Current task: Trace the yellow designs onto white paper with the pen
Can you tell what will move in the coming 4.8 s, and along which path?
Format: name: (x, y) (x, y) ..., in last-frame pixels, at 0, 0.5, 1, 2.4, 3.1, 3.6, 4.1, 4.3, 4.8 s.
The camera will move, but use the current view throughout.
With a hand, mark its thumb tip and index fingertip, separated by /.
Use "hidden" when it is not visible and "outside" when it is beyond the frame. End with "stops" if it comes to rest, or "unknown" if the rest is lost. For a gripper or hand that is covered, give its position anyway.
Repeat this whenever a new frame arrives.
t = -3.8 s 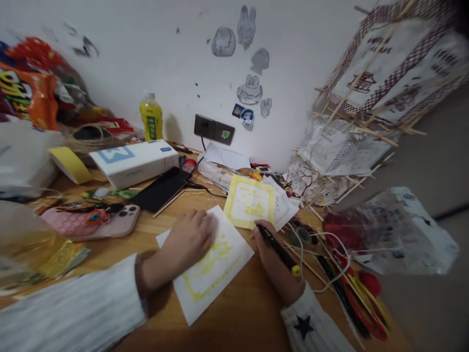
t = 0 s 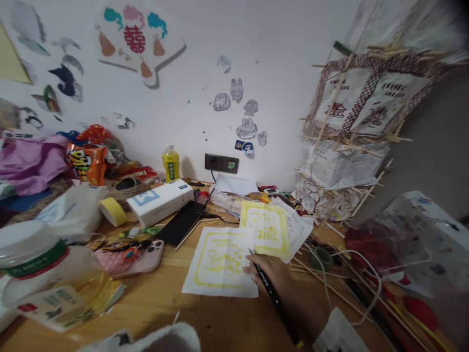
black pen with yellow band: (276, 300) (282, 297) (293, 278) (297, 258) (298, 262) (298, 269) stops
white paper sheet with yellow tracing: (222, 261) (222, 261) (247, 270) (242, 297) (238, 300) (239, 301) (239, 305) stops
right hand: (252, 274)/(244, 262) (258, 273)/(252, 259) (266, 260)/(257, 251) (265, 248)/(262, 248) (268, 263)/(274, 271) (265, 265)/(270, 272) (265, 266)/(269, 272) (267, 265)/(270, 272) (265, 269)/(268, 273)

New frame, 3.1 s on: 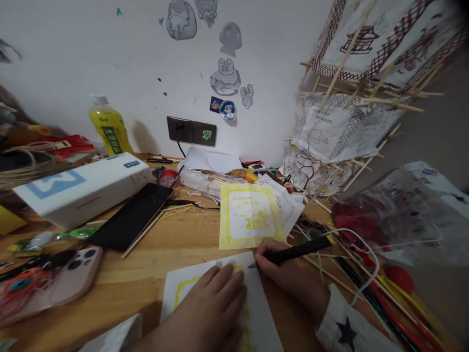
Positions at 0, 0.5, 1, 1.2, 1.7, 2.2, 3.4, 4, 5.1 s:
black pen with yellow band: (293, 252) (293, 260) (293, 262) (295, 260) (292, 261) (293, 261) (294, 257) (295, 259) (293, 263)
left hand: (238, 325)/(250, 294) (238, 324)/(250, 295) (239, 323)/(250, 295) (239, 326)/(248, 296) (241, 324)/(250, 293) (245, 325)/(248, 292) (230, 322)/(247, 292) (235, 321)/(250, 291) (228, 306)/(242, 278)
right hand: (257, 257)/(264, 266) (253, 259)/(259, 267) (252, 261)/(257, 268) (255, 260)/(259, 268) (253, 263)/(256, 268) (253, 262)/(256, 268) (255, 260)/(259, 268) (255, 259)/(258, 266) (254, 257)/(250, 252)

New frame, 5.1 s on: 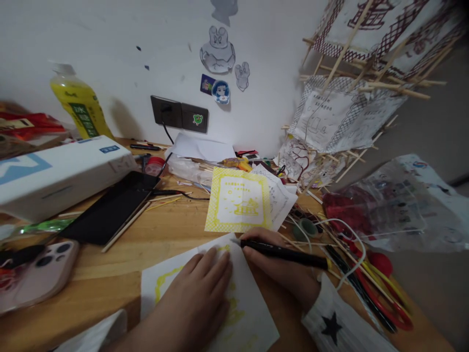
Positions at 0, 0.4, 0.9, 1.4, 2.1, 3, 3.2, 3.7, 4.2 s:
black pen with yellow band: (284, 253) (280, 255) (281, 254) (282, 250) (281, 248) (280, 248) (281, 246) stops
left hand: (218, 296)/(233, 268) (221, 295)/(234, 265) (229, 296)/(232, 266) stops
right hand: (245, 248)/(241, 243) (243, 252)/(240, 254) (244, 255)/(241, 257) (245, 248)/(242, 252) (246, 252)/(245, 256) (247, 256)/(245, 260) (248, 255)/(247, 261) stops

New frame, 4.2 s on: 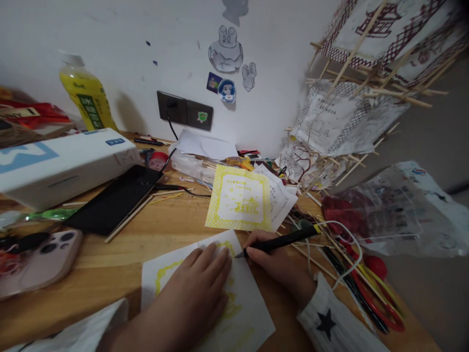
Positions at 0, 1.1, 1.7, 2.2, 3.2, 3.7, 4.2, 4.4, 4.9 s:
white paper sheet with yellow tracing: (206, 291) (201, 290) (201, 290) (200, 289) (198, 283) stops
left hand: (227, 291)/(231, 263) (221, 280)/(229, 261) (221, 281)/(229, 262) (220, 277)/(228, 260) (227, 285)/(229, 264) (225, 284)/(229, 263) (225, 286)/(231, 265) (227, 286)/(231, 265) (225, 282)/(231, 265)

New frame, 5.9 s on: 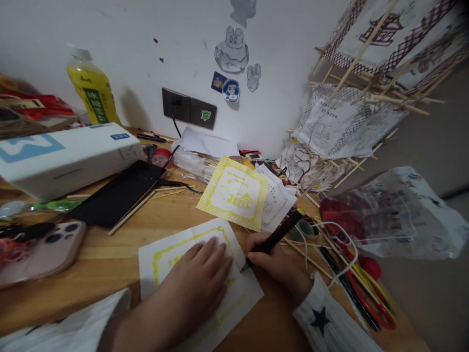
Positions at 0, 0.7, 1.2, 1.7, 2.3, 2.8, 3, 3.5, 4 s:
black pen with yellow band: (274, 240) (273, 239) (272, 240) (271, 241) (271, 241) (287, 234) (283, 246) (291, 240) (286, 235)
left hand: (227, 278)/(231, 260) (222, 279)/(233, 266) (230, 301)/(240, 291) (228, 300)/(241, 289) (229, 302)/(241, 289) (228, 297)/(238, 291) (221, 287)/(237, 274) (215, 288)/(234, 251) (210, 287)/(238, 259)
right hand: (250, 259)/(250, 260) (250, 260)/(250, 260) (249, 261)/(251, 260) (246, 262)/(251, 264) (247, 267)/(253, 269) (254, 231)/(252, 231) (251, 233)/(250, 225) (257, 225)/(254, 218) (256, 245)/(253, 247)

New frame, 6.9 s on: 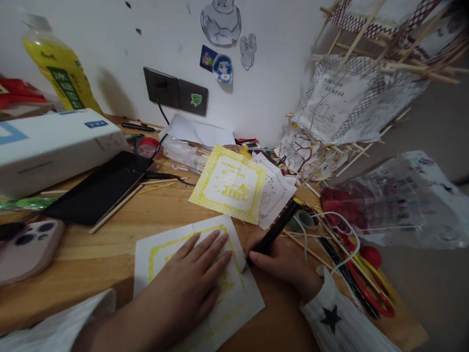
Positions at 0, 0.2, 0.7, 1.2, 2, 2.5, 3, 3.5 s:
black pen with yellow band: (273, 234) (272, 234) (271, 236) (280, 231) (278, 232) (276, 232) (275, 229) (296, 219)
white paper sheet with yellow tracing: (196, 279) (196, 279) (196, 279) (188, 274) (184, 272) (184, 271) (184, 271) (195, 278)
left hand: (207, 282)/(233, 256) (208, 281)/(234, 255) (207, 281)/(232, 255) (212, 271)/(226, 264) (220, 278)/(229, 265) (219, 276)/(230, 264) (217, 277)/(229, 265) (216, 276)/(231, 260)
right hand: (246, 256)/(246, 257) (246, 257)/(246, 258) (246, 259)/(245, 261) (249, 246)/(246, 248) (246, 247)/(244, 249) (246, 248)/(245, 250) (249, 246)/(249, 247) (265, 215)/(258, 215)

